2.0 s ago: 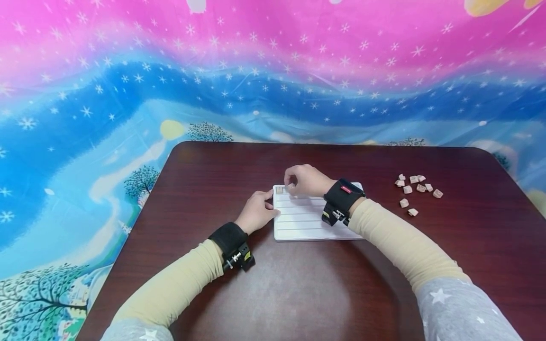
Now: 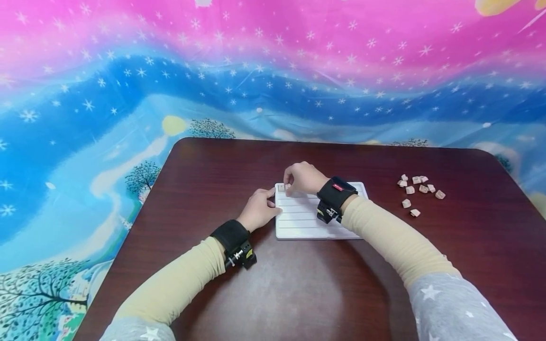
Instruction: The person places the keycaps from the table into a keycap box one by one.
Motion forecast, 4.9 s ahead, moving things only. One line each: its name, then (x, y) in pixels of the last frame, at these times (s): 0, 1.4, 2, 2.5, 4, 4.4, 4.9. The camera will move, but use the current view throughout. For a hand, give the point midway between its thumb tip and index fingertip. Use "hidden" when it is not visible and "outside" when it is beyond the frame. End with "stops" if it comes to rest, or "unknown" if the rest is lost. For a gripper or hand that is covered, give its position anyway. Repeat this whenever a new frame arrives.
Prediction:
beige keycap: (406, 203) (406, 203) hidden hidden (404, 195) (401, 193) (387, 189)
right hand: (289, 191) (322, 187) (385, 188) (409, 200) (404, 196) (400, 193) (389, 191)

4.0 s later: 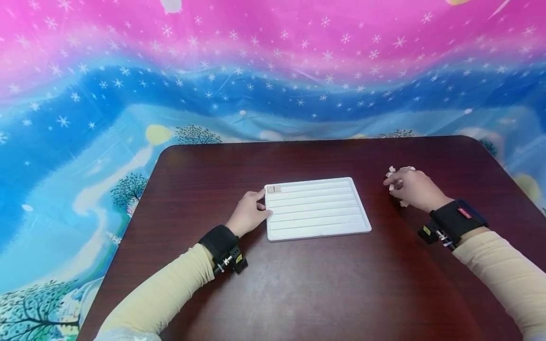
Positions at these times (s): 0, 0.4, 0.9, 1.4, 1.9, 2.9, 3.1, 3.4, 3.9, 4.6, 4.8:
beige keycap: (392, 188) (388, 185) (373, 183) (364, 182) (353, 183) (332, 180) (328, 179) (321, 178) (311, 179) (299, 182) (296, 183)
right hand: (392, 188) (387, 186) (376, 185) (366, 183) (355, 185) (334, 182) (330, 181) (324, 180) (313, 181) (299, 185) (297, 186)

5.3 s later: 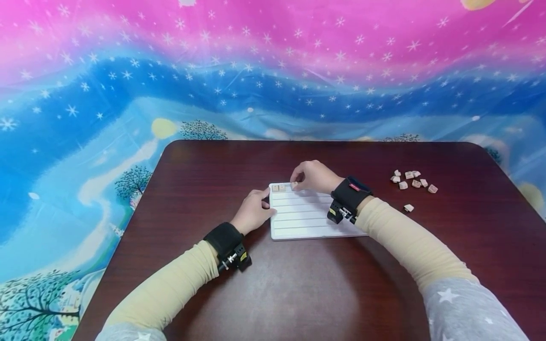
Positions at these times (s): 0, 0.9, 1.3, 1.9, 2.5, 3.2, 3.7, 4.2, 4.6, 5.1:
right hand: (295, 188) (291, 190) (291, 190) (290, 190) (305, 185) (367, 191) (404, 200) (410, 206) (412, 209) (409, 204)

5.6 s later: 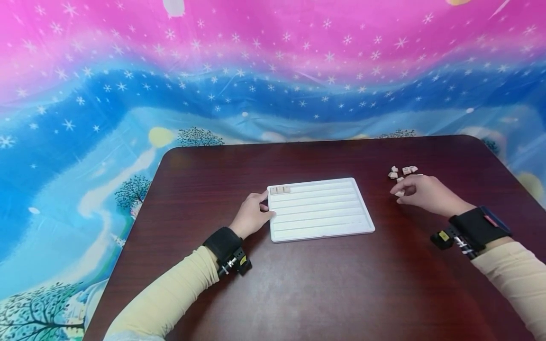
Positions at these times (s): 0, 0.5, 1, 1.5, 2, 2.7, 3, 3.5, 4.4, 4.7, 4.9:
beige keycap: (399, 193) (387, 188) (366, 189) (343, 192) (334, 188) (319, 184) (313, 183) (303, 184) (296, 189) stops
right hand: (398, 197) (385, 189) (367, 191) (345, 194) (336, 191) (320, 187) (313, 187) (304, 186) (298, 190) stops

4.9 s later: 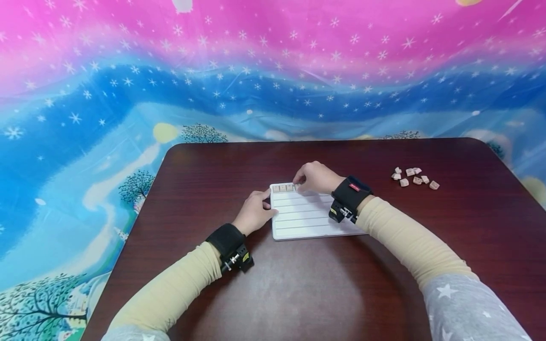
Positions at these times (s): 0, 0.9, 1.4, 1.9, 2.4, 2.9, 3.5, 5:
right hand: (298, 189) (297, 189) (298, 188) (310, 181) (337, 177) (380, 174) (410, 177) (405, 183)

